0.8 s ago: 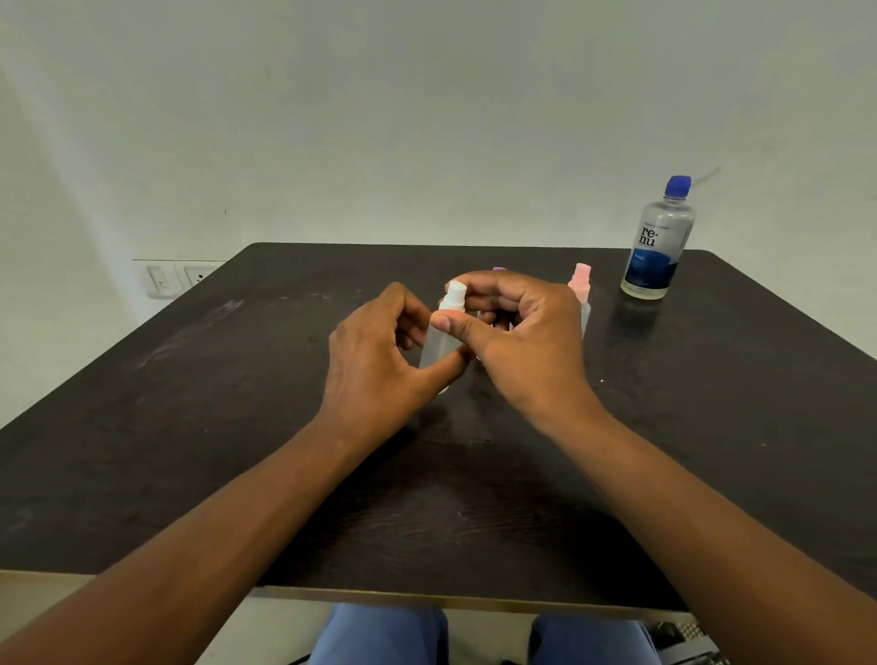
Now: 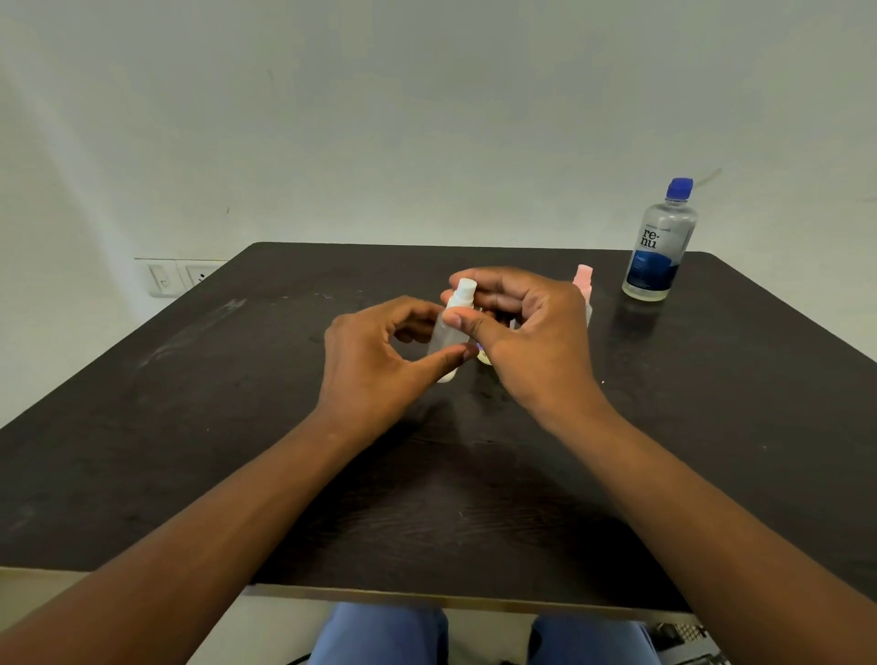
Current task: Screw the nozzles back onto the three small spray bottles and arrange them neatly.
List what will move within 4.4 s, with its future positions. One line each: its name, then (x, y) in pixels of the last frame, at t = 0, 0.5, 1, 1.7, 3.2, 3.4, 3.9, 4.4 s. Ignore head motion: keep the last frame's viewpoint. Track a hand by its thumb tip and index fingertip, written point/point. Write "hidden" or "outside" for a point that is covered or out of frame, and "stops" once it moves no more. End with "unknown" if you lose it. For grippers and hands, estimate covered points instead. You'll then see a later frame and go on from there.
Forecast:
small spray bottle with white nozzle: (451, 332) (431, 317) (422, 318) (338, 233) stops
small spray bottle with purple nozzle: (492, 322) (492, 322) (490, 313) (393, 228) (393, 237) stops
small spray bottle with pink nozzle: (582, 311) (582, 311) (582, 311) (582, 311) (582, 311) (572, 315) (522, 273) (447, 230)
left hand: (472, 341)/(452, 307) (447, 320)/(425, 290) (437, 329)/(424, 303) (348, 234)/(337, 231) (521, 369)/(518, 341) (524, 382)/(520, 355) (472, 325)/(461, 303) (438, 296)/(419, 287)
right hand: (451, 314)/(459, 276) (478, 301)/(519, 267) (466, 327)/(500, 301) (386, 242)/(402, 231) (572, 319)/(617, 292) (551, 329)/(591, 291) (500, 286)/(528, 264) (432, 242)/(452, 224)

